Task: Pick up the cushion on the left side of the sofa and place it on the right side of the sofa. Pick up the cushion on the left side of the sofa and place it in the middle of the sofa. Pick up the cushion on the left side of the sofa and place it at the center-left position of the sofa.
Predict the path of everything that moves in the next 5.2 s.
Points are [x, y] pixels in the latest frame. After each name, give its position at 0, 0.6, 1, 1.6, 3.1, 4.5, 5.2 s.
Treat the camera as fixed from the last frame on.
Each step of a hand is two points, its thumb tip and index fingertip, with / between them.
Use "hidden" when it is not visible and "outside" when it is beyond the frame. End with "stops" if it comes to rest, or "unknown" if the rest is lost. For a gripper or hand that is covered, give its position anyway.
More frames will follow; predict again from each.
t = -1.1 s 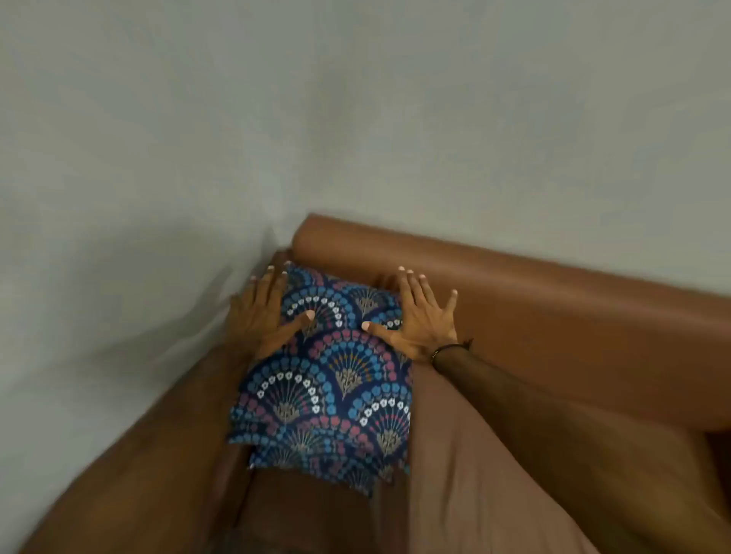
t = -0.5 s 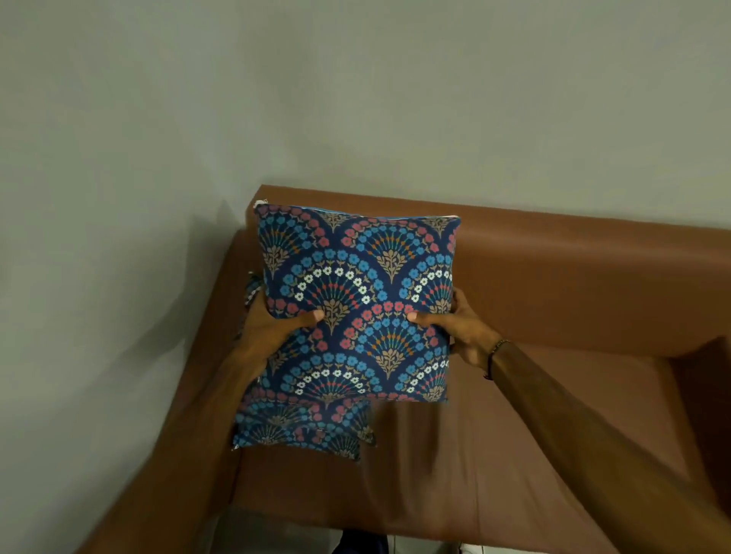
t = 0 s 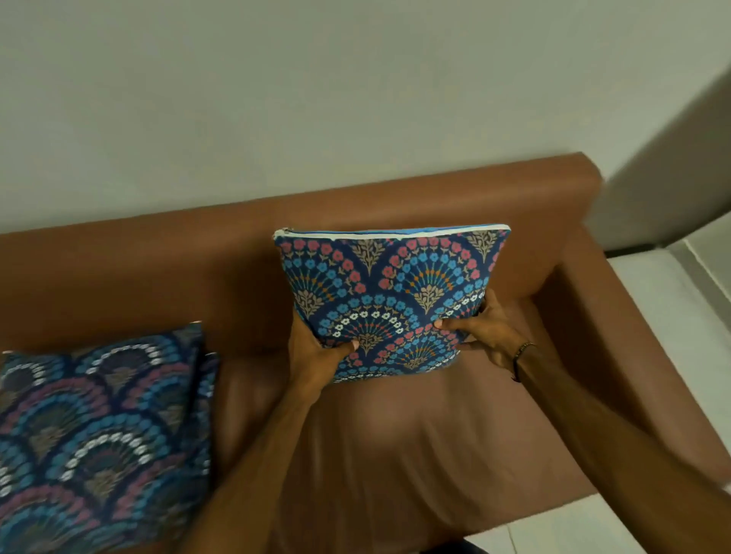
blue floral patterned cushion: [391, 303] [509, 281] [518, 288] stops
blue floral patterned cushion: [97, 440] [97, 440] [97, 440] [153, 429] [345, 326] [267, 345] [331, 337]
blue floral patterned cushion: [207, 411] [207, 411] [207, 411] [207, 411] [207, 411] [72, 378] [126, 372]
left hand: [372, 345]/[328, 300] [501, 323]/[456, 295] unknown
right hand: [442, 322]/[467, 287] [551, 300]/[573, 273] unknown

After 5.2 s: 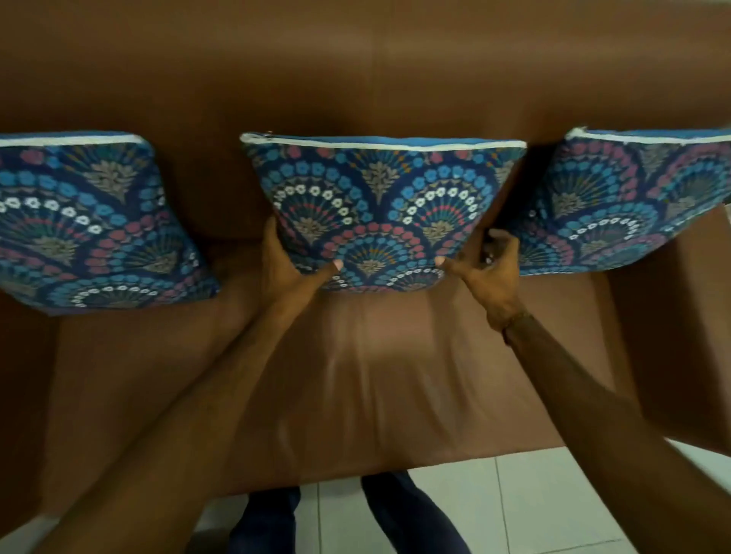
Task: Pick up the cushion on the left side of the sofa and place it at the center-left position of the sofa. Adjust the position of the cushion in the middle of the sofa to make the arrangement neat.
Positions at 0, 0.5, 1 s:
blue floral patterned cushion: [379, 215] [371, 211] [406, 199]
left hand: [338, 265]/[279, 215] [339, 250]/[272, 221] [517, 270]/[473, 239]
right hand: [433, 260]/[477, 232] [416, 249]/[461, 202] [573, 260]/[591, 255]

